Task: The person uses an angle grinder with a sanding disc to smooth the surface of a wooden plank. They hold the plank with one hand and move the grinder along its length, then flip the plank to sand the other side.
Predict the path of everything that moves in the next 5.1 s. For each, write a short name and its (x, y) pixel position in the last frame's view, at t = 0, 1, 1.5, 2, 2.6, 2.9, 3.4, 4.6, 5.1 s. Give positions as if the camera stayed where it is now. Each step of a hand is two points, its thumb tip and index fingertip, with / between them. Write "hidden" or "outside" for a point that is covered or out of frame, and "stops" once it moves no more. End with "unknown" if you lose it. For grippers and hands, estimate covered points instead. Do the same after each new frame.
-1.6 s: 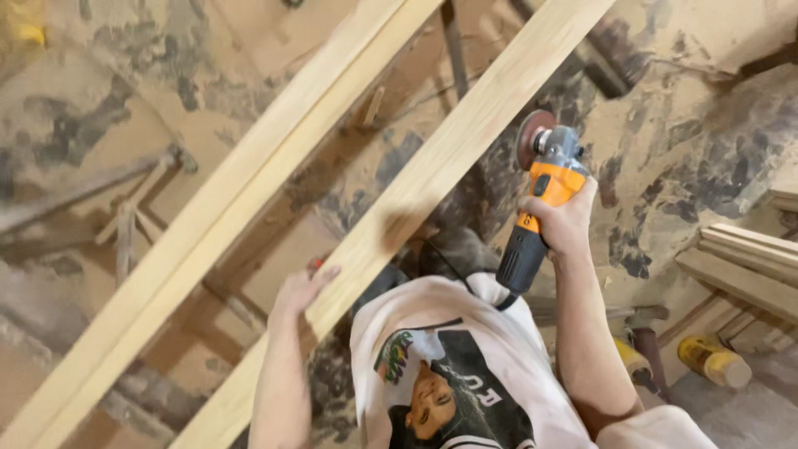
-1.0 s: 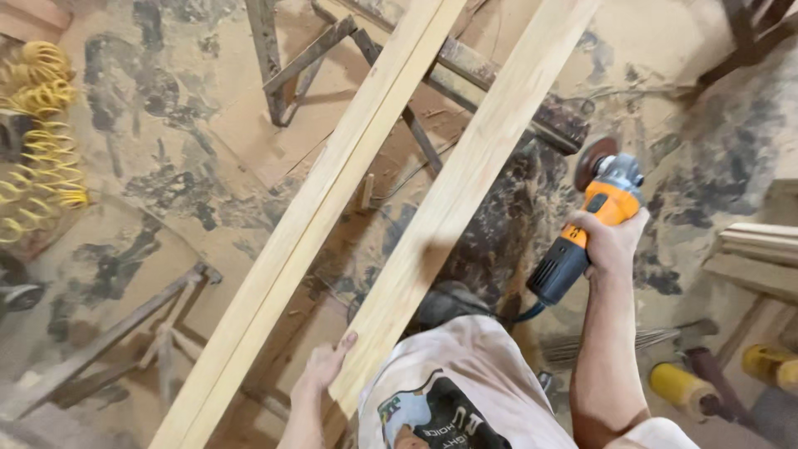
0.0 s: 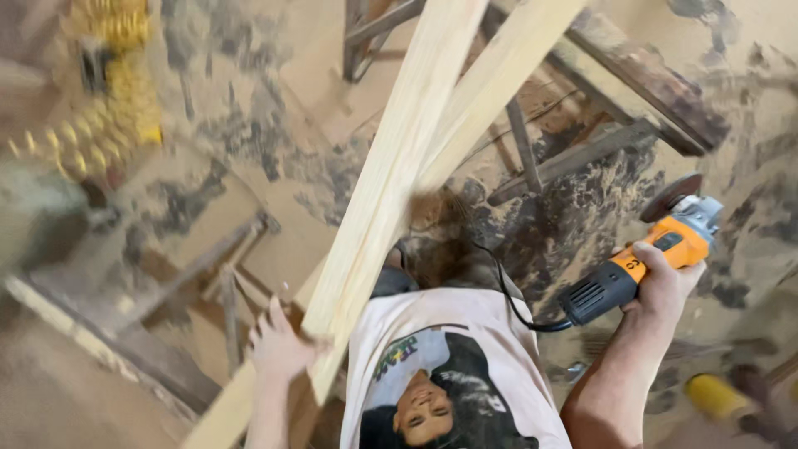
orange and black angle grinder: (651, 256) (654, 237) (547, 214) (595, 220) (619, 167) (616, 116) (618, 133) (649, 211) (661, 175)
long pale wooden plank: (393, 175) (410, 178) (294, 98) (353, 60) (396, 82) (397, 52) (326, 119) stops
long pale wooden plank: (455, 131) (455, 131) (455, 131) (455, 131) (455, 131) (455, 131) outside (524, 58) (572, 41)
left hand: (333, 337)/(273, 291) (303, 353)/(275, 340) (227, 236)/(200, 225) (244, 115)/(232, 128) (316, 110)/(302, 123) (306, 139)/(301, 156) (419, 95)/(376, 68) (421, 151)/(404, 172) (436, 139)/(415, 158)
right hand: (643, 247)/(685, 235) (641, 228)/(688, 214) (534, 206)/(577, 197) (578, 202)/(603, 196) (603, 157)/(642, 149) (598, 106)/(619, 94) (604, 123)/(650, 109) (637, 211)/(638, 190) (654, 168)/(651, 155)

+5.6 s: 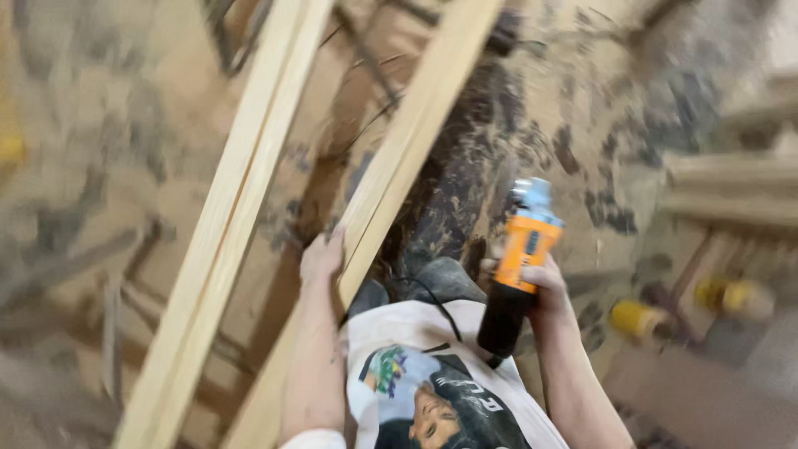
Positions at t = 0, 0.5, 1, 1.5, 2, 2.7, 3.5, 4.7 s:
orange and black angle grinder: (524, 259) (451, 155) (372, 237) (245, 404) outside outside outside (278, 445)
long pale wooden plank: (227, 218) (227, 218) (227, 218) (227, 218) (227, 272) outside stops
long pale wooden plank: (380, 200) (279, 317) (255, 414) stops
left hand: (340, 230)/(333, 241) (311, 313)/(295, 321) (381, 317)/(390, 302) outside (169, 440)/(167, 445) outside outside outside/(297, 443)
right hand: (527, 272)/(511, 238) (465, 147)/(441, 156) (372, 215)/(355, 227) (221, 388)/(218, 393) (248, 438)/(249, 428) outside outside outside/(268, 446)

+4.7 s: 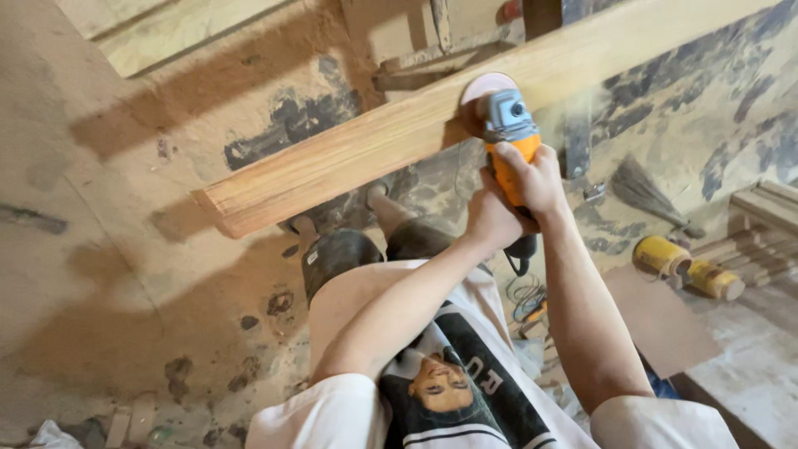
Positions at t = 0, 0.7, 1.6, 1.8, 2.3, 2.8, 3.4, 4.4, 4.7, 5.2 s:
orange and black angle grinder: (514, 156) (370, 184) (352, 192) (429, 175) (535, 133) (328, 211) (324, 226) (512, 177) (576, 154) (482, 148)
left hand: (545, 218)/(501, 172) (412, 237)/(365, 189) (410, 251)/(362, 200) (472, 237)/(426, 181) (537, 210)/(518, 165) (373, 260)/(335, 214) (370, 265)/(332, 219) (550, 240)/(519, 191) (611, 219)/(566, 165) (506, 217)/(461, 157)
right hand: (502, 144)/(498, 148) (346, 180)/(355, 180) (328, 200)/(345, 191) (409, 167)/(417, 165) (534, 103)/(522, 123) (304, 213)/(314, 213) (295, 230)/(311, 223) (500, 172)/(501, 168) (569, 143)/(565, 145) (467, 139)/(466, 143)

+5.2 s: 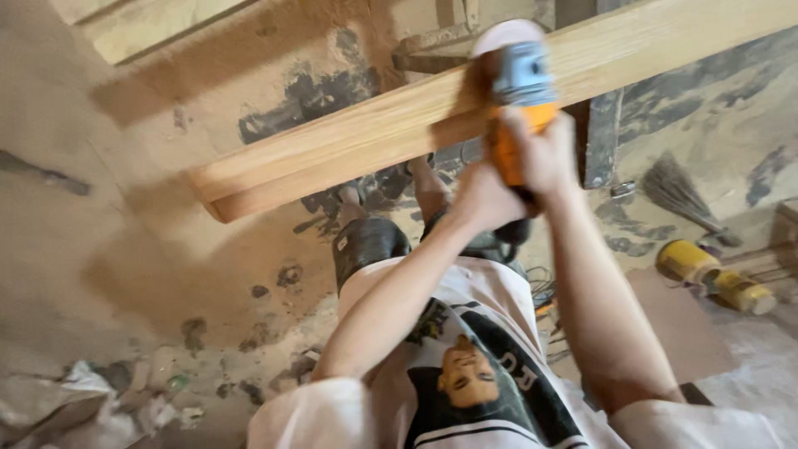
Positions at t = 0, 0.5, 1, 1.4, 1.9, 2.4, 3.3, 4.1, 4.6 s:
orange and black angle grinder: (521, 122) (333, 155) (331, 167) (481, 145) (586, 139) (668, 114) (425, 140) (548, 130) (610, 113)
left hand: (539, 194)/(497, 132) (390, 214)/(338, 164) (407, 221)/(363, 176) (520, 207)/(478, 156) (626, 213)/(599, 165) (692, 194)/(649, 138) (482, 201)/(440, 152) (594, 205)/(557, 157) (651, 195)/(605, 135)
right hand: (507, 110)/(504, 116) (301, 159)/(321, 153) (306, 181)/(324, 164) (464, 139)/(467, 138) (576, 133)/(575, 128) (665, 99)/(653, 96) (396, 144)/(415, 135) (530, 125)/(538, 127) (597, 95)/(596, 104)

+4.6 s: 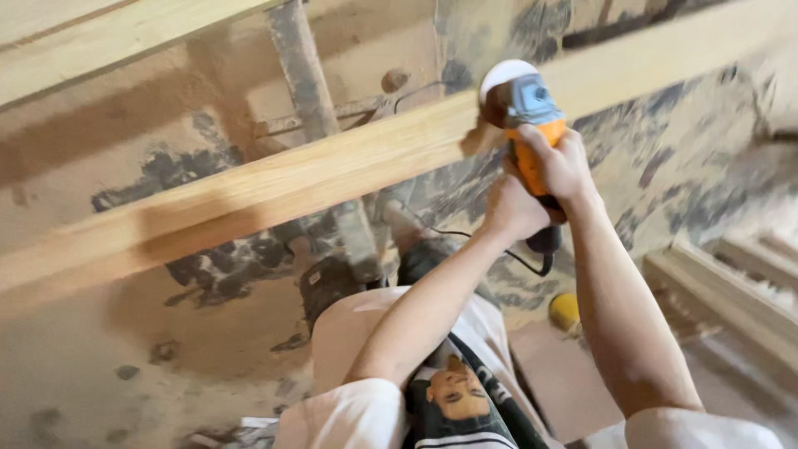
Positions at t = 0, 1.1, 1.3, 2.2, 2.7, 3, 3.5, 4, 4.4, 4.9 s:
orange and black angle grinder: (536, 143) (309, 167) (333, 168) (555, 147) (546, 132) (459, 140) (371, 142) (514, 135) (624, 118) (639, 112)
left hand: (572, 211)/(533, 163) (388, 218)/(342, 171) (408, 220)/(365, 174) (581, 216)/(536, 156) (556, 207)/(514, 144) (489, 213)/(446, 156) (434, 197)/(394, 155) (555, 204)/(528, 164) (650, 188)/(612, 143) (650, 181)/(601, 126)
right hand: (526, 127)/(525, 136) (284, 172)/(313, 163) (306, 177)/(332, 159) (546, 139)/(541, 140) (539, 114)/(529, 122) (442, 134)/(449, 134) (347, 152)/(364, 142) (504, 133)/(514, 122) (623, 107)/(623, 104) (640, 95)/(626, 103)

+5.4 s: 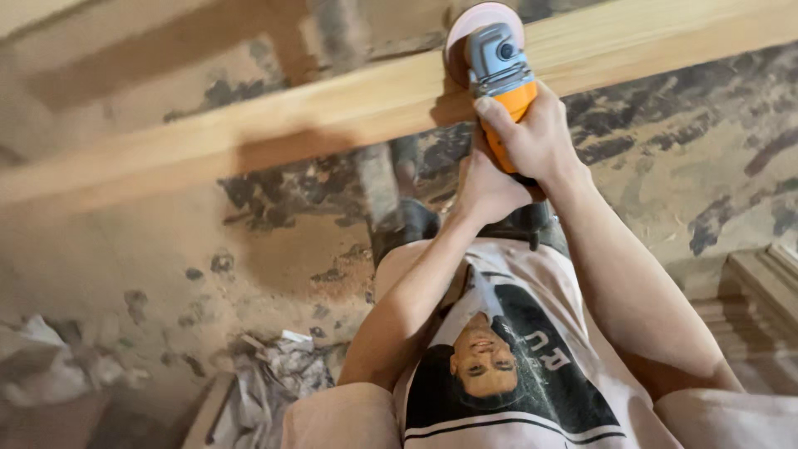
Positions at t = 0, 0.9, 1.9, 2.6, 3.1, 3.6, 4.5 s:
orange and black angle grinder: (505, 110) (552, 158) (768, 93) (594, 73) (634, 74) (760, 84) outside
left hand: (541, 181)/(508, 133) (585, 223)/(573, 197) (784, 166)/(765, 142) (631, 151)/(606, 110) (677, 136)/(646, 83) (777, 162)/(752, 106) outside
right hand: (482, 102)/(495, 88) (547, 184)/(584, 148) (745, 109)/outside (575, 98)/(621, 66) (634, 77)/(647, 78) (768, 89)/(776, 82) outside

